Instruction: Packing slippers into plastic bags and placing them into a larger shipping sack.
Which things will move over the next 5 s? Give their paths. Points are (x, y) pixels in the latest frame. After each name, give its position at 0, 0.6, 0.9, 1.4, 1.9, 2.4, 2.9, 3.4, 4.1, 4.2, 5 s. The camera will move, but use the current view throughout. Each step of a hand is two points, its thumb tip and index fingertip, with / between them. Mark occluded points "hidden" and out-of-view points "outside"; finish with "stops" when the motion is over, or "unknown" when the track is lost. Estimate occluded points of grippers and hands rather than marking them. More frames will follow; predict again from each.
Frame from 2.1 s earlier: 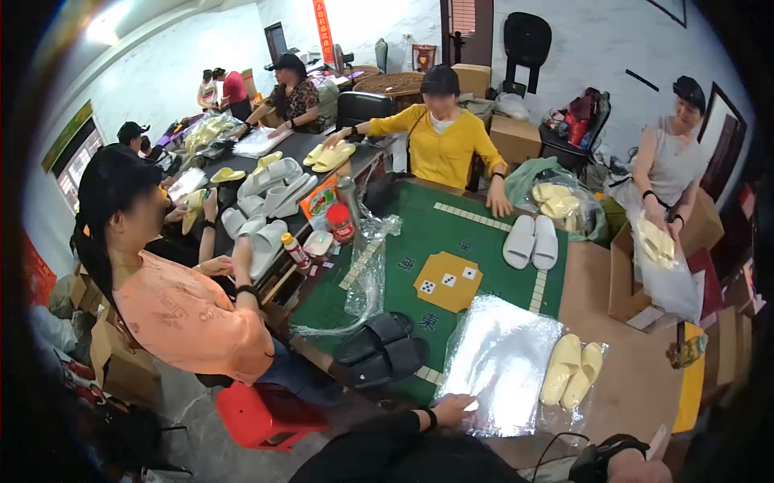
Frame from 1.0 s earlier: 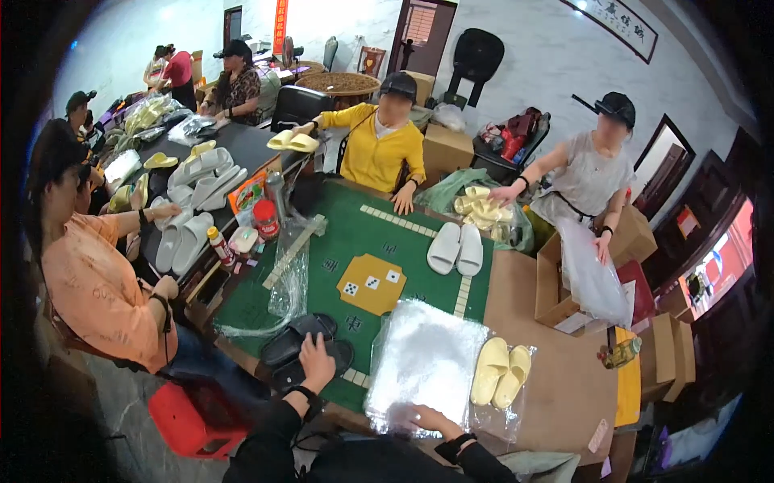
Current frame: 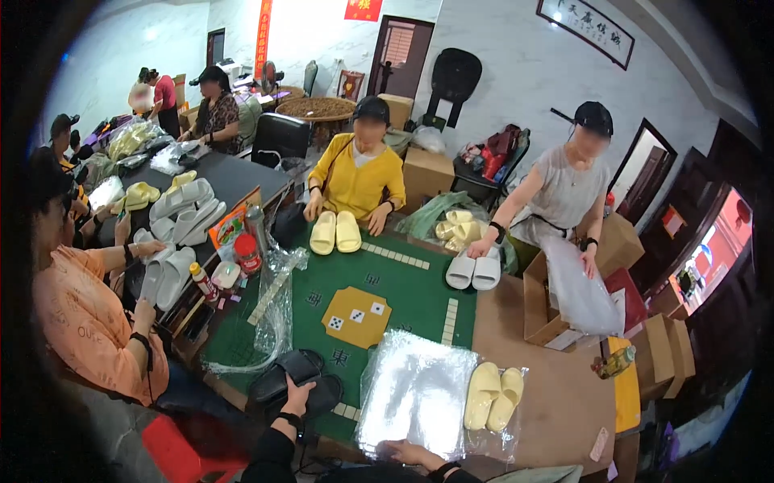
pair of black slippers: (296, 383) (307, 379) (361, 374) (428, 418) (440, 410) (437, 408) (439, 413) (465, 421) (485, 437) (484, 437) (450, 448)
left hand: (313, 383)/(287, 370) (320, 380)/(305, 374) (351, 390)/(361, 373) (434, 421)/(425, 407) (450, 402)/(452, 403) (386, 433)/(390, 424) (380, 447)/(395, 434) (389, 452)/(407, 438) (383, 419)/(380, 416) (376, 416)/(373, 414) (384, 448)/(396, 432)
right hand: (391, 458)/(382, 439) (392, 458)/(385, 444) (396, 459)/(394, 445) (404, 461)/(399, 450) (414, 459)/(409, 451) (422, 442)/(423, 432) (425, 425)/(432, 405) (455, 434)/(468, 424) (480, 448)/(490, 437) (480, 447)/(489, 436) (454, 463)/(460, 446)

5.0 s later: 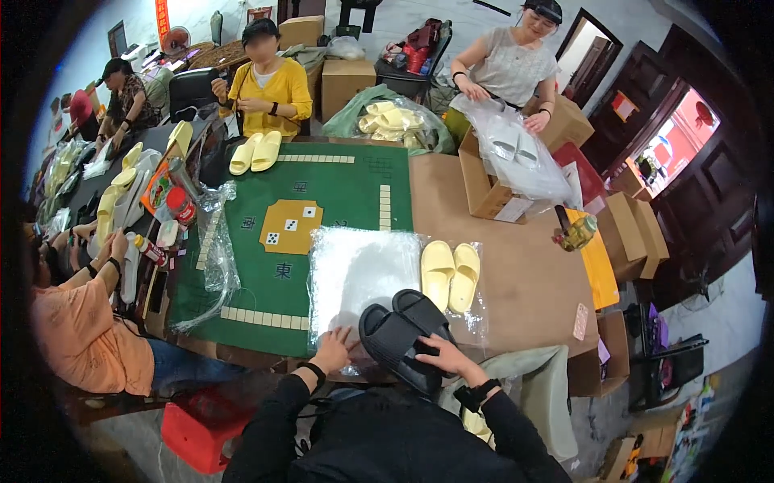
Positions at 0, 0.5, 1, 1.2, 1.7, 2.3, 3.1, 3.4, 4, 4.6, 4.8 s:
pair of black slippers: (408, 341) (400, 350) (409, 346) (390, 367) (401, 355) (423, 322) (410, 305) (400, 312) (410, 294) (415, 300) (405, 306)
clear plastic bag: hidden hidden hidden hidden (378, 275) (409, 289) (405, 277) (396, 283) (397, 285) (401, 290) (396, 293)
left hand: (352, 358)/(358, 338) (357, 338)/(359, 322) (359, 339)/(361, 320) (361, 332)/(364, 314) (368, 316)/(372, 302) (377, 326)/(384, 305) (375, 345)/(386, 328) (367, 338)/(370, 318) (383, 355)/(392, 349) (396, 298)/(392, 269) (366, 293)/(359, 281)
right hand: (419, 357)/(421, 337) (423, 364)/(418, 346) (434, 350)/(424, 342) (422, 365)/(414, 356) (419, 357)/(411, 351) (407, 352)/(416, 331) (393, 330)/(403, 312) (380, 334)/(390, 317) (398, 310)/(404, 294) (403, 319)/(411, 300) (397, 324)/(406, 303)

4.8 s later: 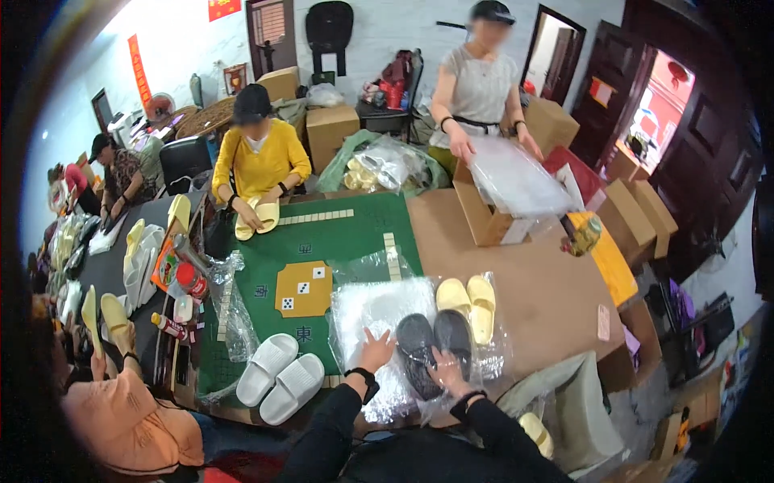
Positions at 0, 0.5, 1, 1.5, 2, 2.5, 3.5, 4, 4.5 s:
pair of black slippers: (434, 350) (499, 320) (503, 314) stops
clear plastic bag: (423, 339) (492, 329) (501, 322) stops
left hand: (395, 343)/(386, 332) (377, 365)/(377, 349) (372, 391)/(373, 375) (376, 393)/(374, 376) (400, 401)/(379, 375) (392, 399)/(390, 379) (385, 392)/(387, 375) (390, 398)/(393, 380) (293, 381)/(267, 372)
right hand: (428, 368)/(434, 346) (492, 333)/(503, 317) (453, 375)/(456, 368) (416, 405)/(407, 376) (415, 395)/(414, 389) (416, 392)/(415, 387) (406, 406)/(395, 397) (404, 403)/(402, 386) (397, 404)/(392, 383)

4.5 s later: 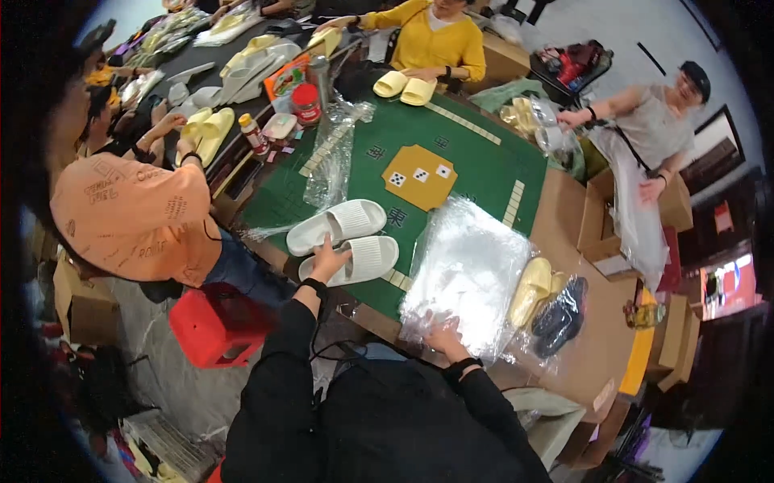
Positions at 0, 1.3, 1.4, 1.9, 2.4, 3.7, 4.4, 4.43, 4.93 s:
pair of white slippers: (343, 244) (469, 288) (466, 284) (462, 283) (464, 274) (461, 372) (476, 364) (474, 364) (474, 355)
left hand: (347, 254)/(325, 231) (462, 345)/(462, 336) (449, 340)/(444, 329) (430, 348)/(439, 338) (430, 344)/(442, 334) (455, 306)/(457, 302) (448, 311)/(450, 308) (451, 309)/(452, 307) (456, 287)/(453, 290)
right hand: (425, 333)/(434, 311) (427, 349)/(432, 342) (423, 356)/(427, 349) (441, 301)/(450, 281) (465, 274)/(475, 270) (479, 375)/(473, 374) (497, 371)/(494, 363) stops

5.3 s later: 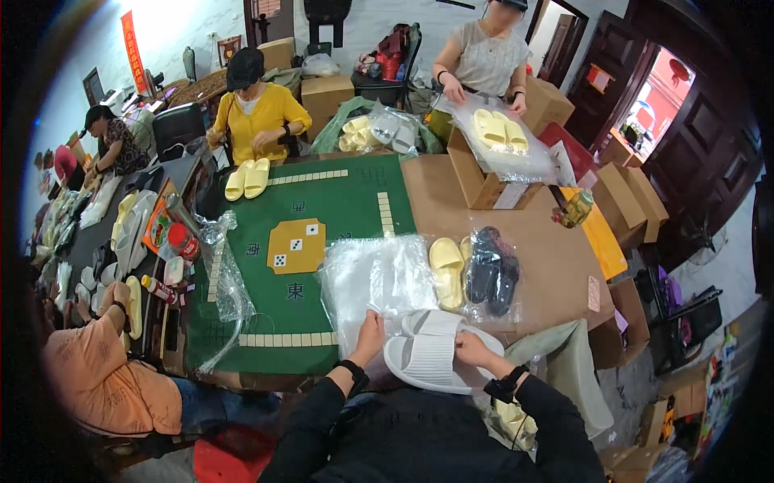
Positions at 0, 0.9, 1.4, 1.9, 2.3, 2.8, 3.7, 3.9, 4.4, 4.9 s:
pair of white slippers: (438, 351) (431, 348) (442, 333) (424, 313) (420, 315) (427, 301) (458, 276) (512, 228) (526, 272) (528, 272)
clear plastic bag: (380, 291) (381, 290) (394, 291) (404, 295) (407, 299) (418, 302) (461, 279) (514, 233) (527, 278) (528, 280)
left hand: (381, 317)/(377, 317) (389, 326)/(387, 316) (395, 327)/(410, 313) (403, 343)/(418, 328) (405, 344)/(421, 332) (415, 368)/(430, 356) (393, 343)/(387, 324) (381, 358)/(379, 342) (376, 363)/(375, 345) (366, 354)/(342, 338)
right hand: (452, 350)/(446, 349) (443, 349)/(441, 348) (427, 349)/(431, 344) (416, 336)/(421, 331) (415, 333)/(420, 323) (415, 313)/(418, 300) (488, 261)/(483, 267) (535, 231)/(533, 232) (496, 299)/(511, 294) (431, 342)/(431, 328)

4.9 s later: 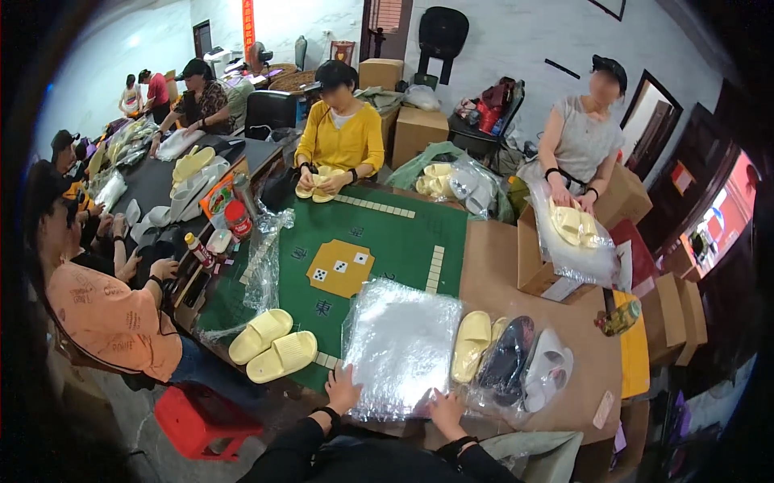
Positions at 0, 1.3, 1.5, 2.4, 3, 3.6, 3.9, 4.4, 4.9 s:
pair of pale yellow slippers: (272, 345) (272, 345) (272, 345) (284, 344) (295, 347) (399, 352) (399, 347) (398, 346) (410, 396)
stack of clear plastic bags: (399, 350) (390, 332) stops
left hand: (364, 389)/(349, 365) (347, 351)/(350, 349) (350, 357)/(352, 354) (285, 351)/(288, 341) (290, 344)/(288, 348) (381, 360)/(374, 351) (355, 392)/(353, 381) (357, 397)/(361, 383) (365, 388)/(372, 376)
right hand: (429, 403)/(436, 390) (416, 399)/(419, 386) (389, 393)/(389, 378) (383, 403)/(376, 387) (380, 405)/(372, 387) (404, 412)/(404, 404) (386, 381)/(387, 365) (384, 349)/(394, 343) (424, 405)/(420, 399)

